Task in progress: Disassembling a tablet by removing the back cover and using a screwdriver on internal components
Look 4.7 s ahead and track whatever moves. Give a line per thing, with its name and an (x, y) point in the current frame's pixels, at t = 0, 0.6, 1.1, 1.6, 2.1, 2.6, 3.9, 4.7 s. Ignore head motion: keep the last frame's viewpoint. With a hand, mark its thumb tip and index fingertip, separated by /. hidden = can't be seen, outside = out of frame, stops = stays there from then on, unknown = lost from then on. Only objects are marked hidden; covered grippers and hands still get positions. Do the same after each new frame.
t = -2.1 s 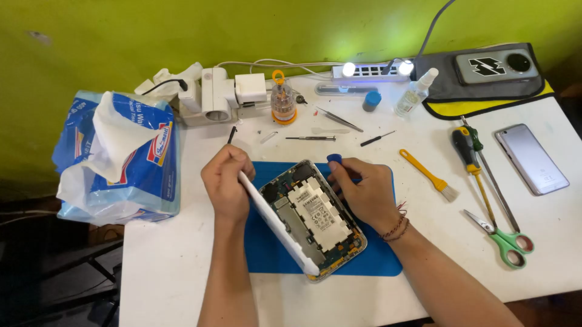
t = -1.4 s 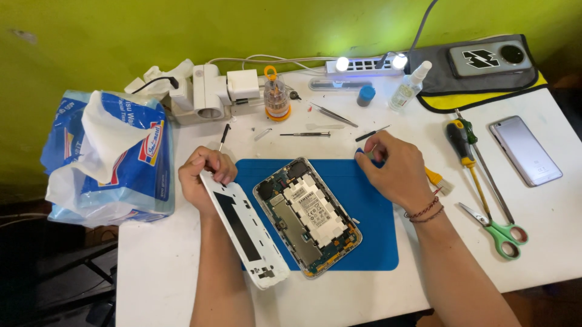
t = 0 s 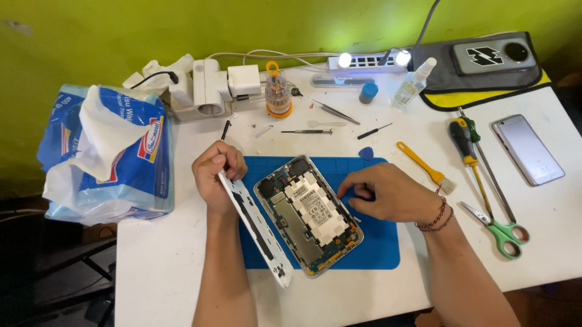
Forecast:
white tablet back cover: (256, 228) (258, 228) (257, 228) (258, 228) (258, 228) (259, 228) (262, 232) (262, 245)
left hand: (225, 160)/(236, 166) (229, 159)/(240, 167) (230, 159)/(240, 167) (229, 159)/(241, 167) (231, 159)/(241, 167) (230, 158)/(241, 167) (220, 160)/(245, 182) (207, 185)/(243, 198)
right hand: (352, 201)/(341, 195) (354, 218)/(340, 204) (354, 221)/(344, 204) (351, 216)/(345, 204) (343, 209)/(347, 208) (341, 207)/(347, 208) (344, 188)/(346, 195) (331, 169)/(333, 169)

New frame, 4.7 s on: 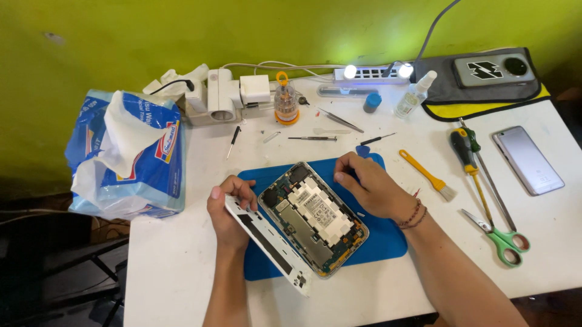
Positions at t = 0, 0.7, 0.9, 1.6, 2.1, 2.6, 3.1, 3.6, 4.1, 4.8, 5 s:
white tablet back cover: (267, 245) (268, 249) (267, 251) (267, 251) (266, 251) (265, 251) (270, 246) (283, 230) (273, 192) (327, 147) (327, 131)
small silver button piece: (361, 214) (361, 214) (361, 214) hidden hidden hidden (392, 140) (408, 132) hidden hidden hidden
left hand: (217, 186)/(250, 200) (214, 191)/(250, 205) (212, 191)/(247, 204) (214, 189)/(245, 203) (214, 190)/(245, 204) (215, 189)/(245, 203) (218, 184)/(249, 205) (238, 181)/(254, 201) (214, 178)/(230, 182) (280, 145)/(277, 139) (275, 136)/(271, 126)
right hand: (335, 174)/(337, 175) (337, 166)/(338, 165) (339, 172)/(338, 164) (362, 213)/(359, 210) (359, 213)/(358, 209) (351, 211)/(357, 203) (382, 139)/(387, 135) (403, 129)/(400, 124) (396, 143)/(388, 130) (359, 158)/(386, 112) (364, 158)/(412, 108)

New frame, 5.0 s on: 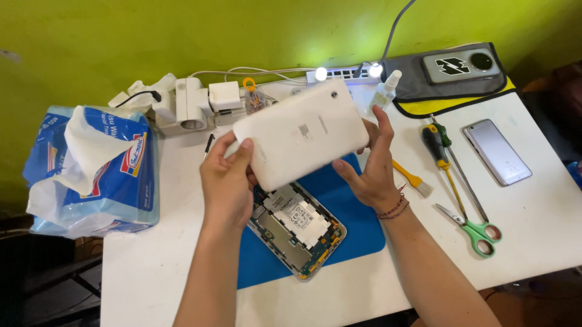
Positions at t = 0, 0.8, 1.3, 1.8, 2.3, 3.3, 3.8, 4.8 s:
white tablet back cover: (302, 134) (281, 70) (257, 71) (248, 70) (243, 70) stops
opened tablet body: (292, 223) (292, 223) (292, 223) (292, 223) (292, 223) (294, 224) (293, 224) (281, 179)
left hand: (247, 142)/(244, 132) (228, 46)/(232, 36) (204, 59)/(207, 57) (190, 51)/(184, 57) (218, 114)/(219, 121) (283, 177)/(247, 186) (264, 171)/(233, 189) (248, 185)/(249, 171)
right hand: (336, 159)/(380, 108) (323, 160)/(353, 112) (325, 158)/(352, 112) (325, 157)/(349, 112) (324, 156)/(332, 133) (307, 190)/(313, 193) (299, 223)/(312, 210) (317, 174)/(313, 141)

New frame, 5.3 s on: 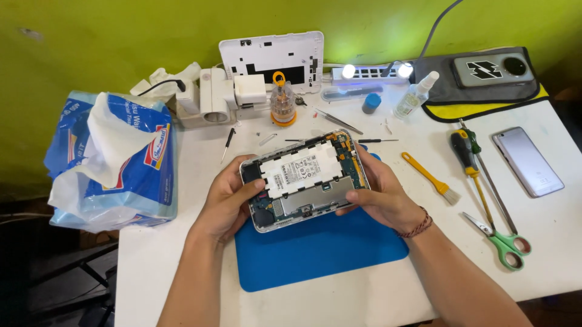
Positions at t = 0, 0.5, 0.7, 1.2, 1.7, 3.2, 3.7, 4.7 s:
opened tablet body: (304, 181) (318, 216) (325, 222) (337, 222) (317, 212) (314, 211) (312, 207) (311, 212)
left hand: (266, 180)/(264, 156) (288, 208)/(296, 193) (295, 203)/(303, 192) (296, 193)/(304, 179) (277, 183)/(285, 170) (284, 197)/(288, 182) (276, 177)/(270, 157) (276, 167)/(276, 167)
right hand: (345, 195)/(336, 138) (339, 175)/(332, 153) (332, 179)/(322, 160) (342, 187)/(323, 149) (344, 192)/(323, 152) (337, 187)/(323, 149) (329, 190)/(327, 154) (324, 194)/(321, 158)

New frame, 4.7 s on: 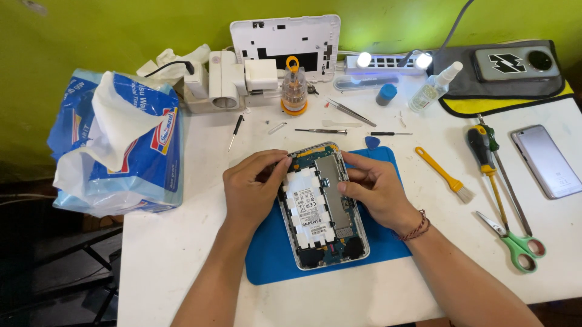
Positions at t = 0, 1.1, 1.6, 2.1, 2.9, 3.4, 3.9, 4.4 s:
opened tablet body: (321, 205) (316, 212) (315, 208) (315, 194) stops
left hand: (287, 157)/(287, 157) (289, 160)/(276, 157) (277, 147)/(274, 149) (280, 164)/(276, 139) (270, 159)/(275, 145) (273, 156)/(275, 144) stops
right hand: (335, 187)/(333, 151) (335, 187)/(328, 151) (333, 185)/(329, 141) (339, 173)/(339, 132) stops

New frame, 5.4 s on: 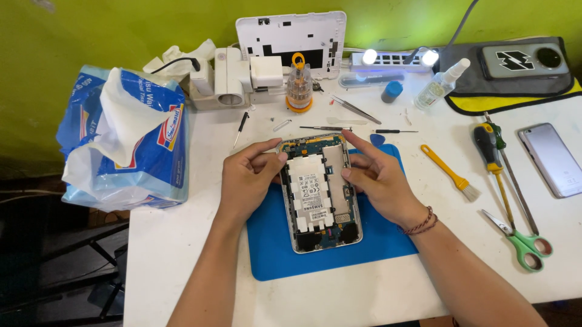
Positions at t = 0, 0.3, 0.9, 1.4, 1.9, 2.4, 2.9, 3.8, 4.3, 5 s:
opened tablet body: (319, 192) (321, 192) (335, 208) (338, 211) (342, 215) (341, 215) (342, 215) (342, 215) (339, 215) (330, 207)
left hand: (283, 158)/(281, 140) (285, 159)/(282, 139) (313, 189)/(301, 146) (318, 192)/(305, 148) (320, 197)/(309, 152) (321, 197)/(310, 152) (319, 197)/(309, 152) (320, 198)/(311, 152) (317, 196)/(310, 147) (302, 193)/(301, 157)
right hand: (345, 172)/(344, 132) (350, 171)/(353, 131) (335, 171)/(322, 159) (332, 172)/(327, 162) (321, 179)/(331, 169) (322, 182)/(336, 170) (330, 173)/(339, 180) (333, 169)/(340, 164) (346, 160)/(344, 155) (356, 177)/(345, 150)

